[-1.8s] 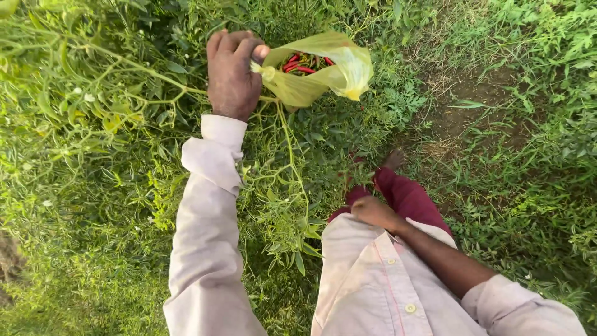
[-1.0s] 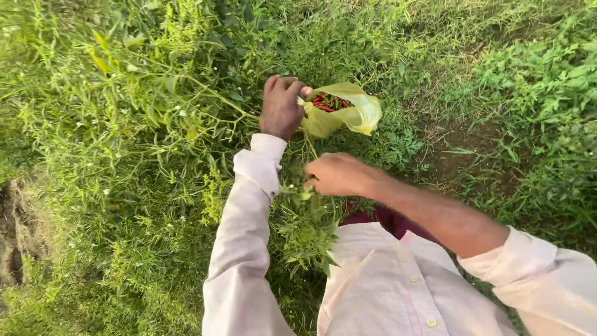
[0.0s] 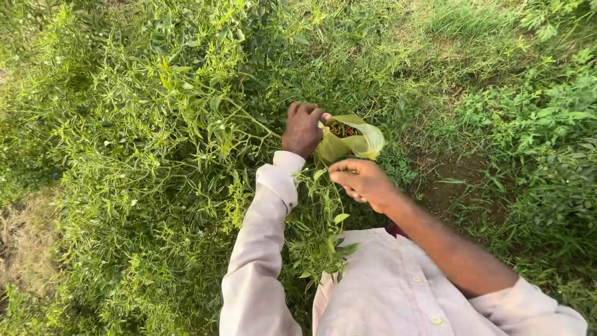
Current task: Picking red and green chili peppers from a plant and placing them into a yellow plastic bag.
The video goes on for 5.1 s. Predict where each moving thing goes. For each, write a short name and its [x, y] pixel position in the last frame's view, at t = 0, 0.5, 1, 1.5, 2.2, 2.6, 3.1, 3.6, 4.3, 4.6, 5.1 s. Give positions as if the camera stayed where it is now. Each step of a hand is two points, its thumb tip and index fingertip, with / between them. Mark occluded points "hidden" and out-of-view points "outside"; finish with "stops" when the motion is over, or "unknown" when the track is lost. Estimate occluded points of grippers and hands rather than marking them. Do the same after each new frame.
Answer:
long leafy chili branch: [243, 111] [240, 114] [246, 123] [235, 135] [242, 159] [246, 163] [244, 158] [245, 165] stops
handful of green chilies: [351, 175] [333, 200] [418, 207] [429, 163] [387, 60] [376, 55] [412, 37] [382, 31] [382, 50] [378, 57] [371, 25]
left hand: [318, 127]/[323, 117] [314, 130]/[321, 117] [319, 140]/[325, 122] [310, 143]/[314, 129] [310, 157]/[311, 141] [312, 158]/[313, 143] [313, 155]/[313, 139] [314, 159]/[313, 144] stops
right hand: [335, 179]/[330, 177] [316, 198]/[318, 189] [414, 186]/[407, 195] [425, 147]/[418, 147] [378, 46]/[378, 48] [367, 42]/[372, 46] [401, 25]/[400, 31] [376, 22]/[377, 25] [372, 30]/[373, 33] [368, 41]/[369, 42] [367, 29]/[365, 25]

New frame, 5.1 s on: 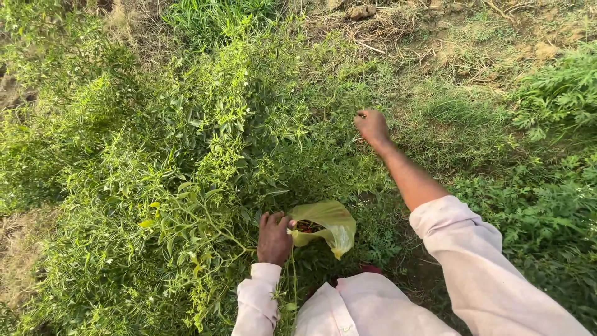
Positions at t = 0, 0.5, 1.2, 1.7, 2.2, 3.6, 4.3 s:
long leafy chili branch: [222, 231] [219, 234] [219, 230] [221, 229] [220, 232] [231, 228] [237, 218]
handful of green chilies: [360, 117] [353, 119] [379, 105] [384, 116] [371, 113] [353, 115] [326, 225]
left hand: [287, 232]/[289, 219] [286, 232]/[289, 219] [286, 231]/[288, 219] [286, 229]/[289, 220] [286, 231]/[288, 219] [293, 227]/[296, 217] [299, 228]/[303, 212]
right hand: [356, 120]/[356, 115] [344, 124]/[356, 126] [369, 101]/[376, 105] [374, 103]/[376, 105] [363, 119]/[368, 117] [342, 105]/[343, 109] [319, 217]/[320, 221]

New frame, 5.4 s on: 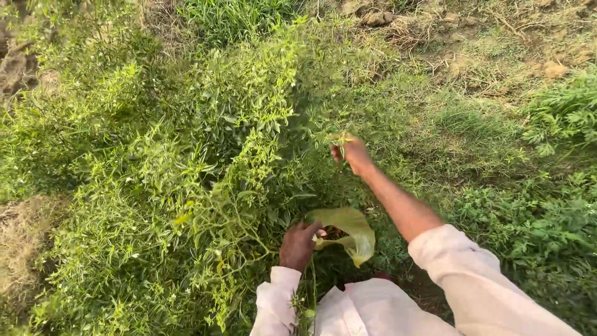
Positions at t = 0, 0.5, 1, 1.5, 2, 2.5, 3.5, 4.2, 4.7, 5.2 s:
yellow plastic bag of chilies: [343, 232] [344, 222] [342, 218] [341, 222] [343, 226] [335, 220] [319, 207] [324, 198] [321, 202] [314, 214]
long leafy chili branch: [247, 233] [248, 237] [247, 241] [242, 240] [242, 237] [234, 237] [216, 206] [212, 227] [211, 231] [210, 232]
handful of green chilies: hidden hidden hidden [324, 95] [345, 78] hidden hidden hidden hidden hidden
left hand: [312, 242]/[320, 230] [315, 237]/[322, 224] [316, 238]/[321, 224] [310, 242]/[317, 226] [310, 243]/[316, 228] [300, 236]/[306, 224] [283, 198]/[278, 179] [272, 197]/[258, 183] [271, 188]/[255, 177] [268, 197]/[257, 187]
right hand: [338, 145]/[332, 142] [318, 95]/[319, 90] [327, 85]/[324, 82] [336, 77]/[329, 76] [348, 69]/[343, 64] [314, 122]/[307, 116] [246, 171]/[252, 171] [255, 191]/[250, 181] [247, 211]/[236, 202] [260, 160]/[258, 162]

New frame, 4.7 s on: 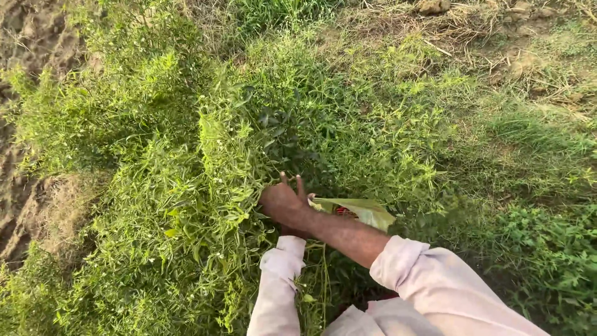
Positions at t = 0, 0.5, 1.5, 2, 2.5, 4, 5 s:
yellow plastic bag of chilies: [354, 214] [346, 226] [354, 227] [369, 229] [372, 230] [374, 231] [394, 243]
long leafy chili branch: [238, 231] [237, 232] [254, 224] [265, 233] [268, 235] [261, 242] [279, 215]
handful of green chilies: hidden hidden [335, 116] [385, 146] [374, 118] [374, 95] [427, 290]
left hand: [303, 193]/[288, 179] [299, 202]/[289, 190] [325, 202]/[311, 190] [332, 202]/[318, 186] [334, 204]/[321, 189] [338, 208]/[325, 193] [377, 223]/[382, 204]
right hand: [276, 215]/[266, 204] [295, 166]/[293, 167] [336, 99]/[332, 102] [382, 133]/[376, 133] [370, 100]/[365, 97] [383, 80]/[376, 80] [428, 274]/[420, 267]

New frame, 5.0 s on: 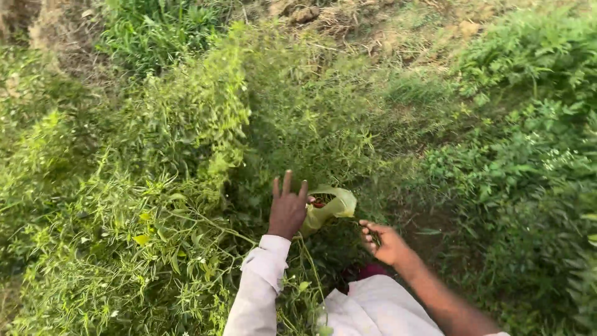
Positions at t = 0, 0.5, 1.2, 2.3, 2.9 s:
yellow plastic bag of chilies: [327, 206] [388, 236] [427, 274] [351, 297] [327, 298]
long leafy chili branch: [216, 227] [276, 243] [324, 273] [246, 334] [224, 323]
handful of green chilies: [373, 236] [384, 255] hidden hidden hidden
left hand: [308, 196]/[305, 178] [366, 248]/[374, 232] [391, 292]/[399, 273] outside/[309, 313] outside/[290, 324]
right hand: [369, 223]/[361, 220] [376, 241]/[373, 239] [385, 277]/[378, 271] [401, 269]/[391, 266] [340, 259]/[336, 259]

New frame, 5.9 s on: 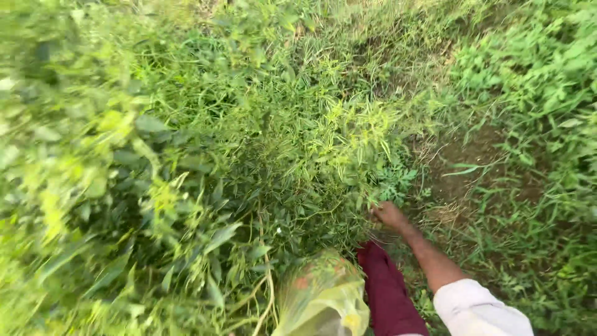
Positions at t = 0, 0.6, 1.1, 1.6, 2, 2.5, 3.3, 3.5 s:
long leafy chili branch: hidden [192, 332] outside outside outside outside hidden hidden
right hand: [375, 205]/[376, 210] [331, 211]/[331, 220] [301, 197]/[301, 191] [300, 204]/[306, 188] [293, 200]/[297, 199] [292, 222]/[292, 215] [315, 186]/[320, 177] [303, 190]/[309, 179]

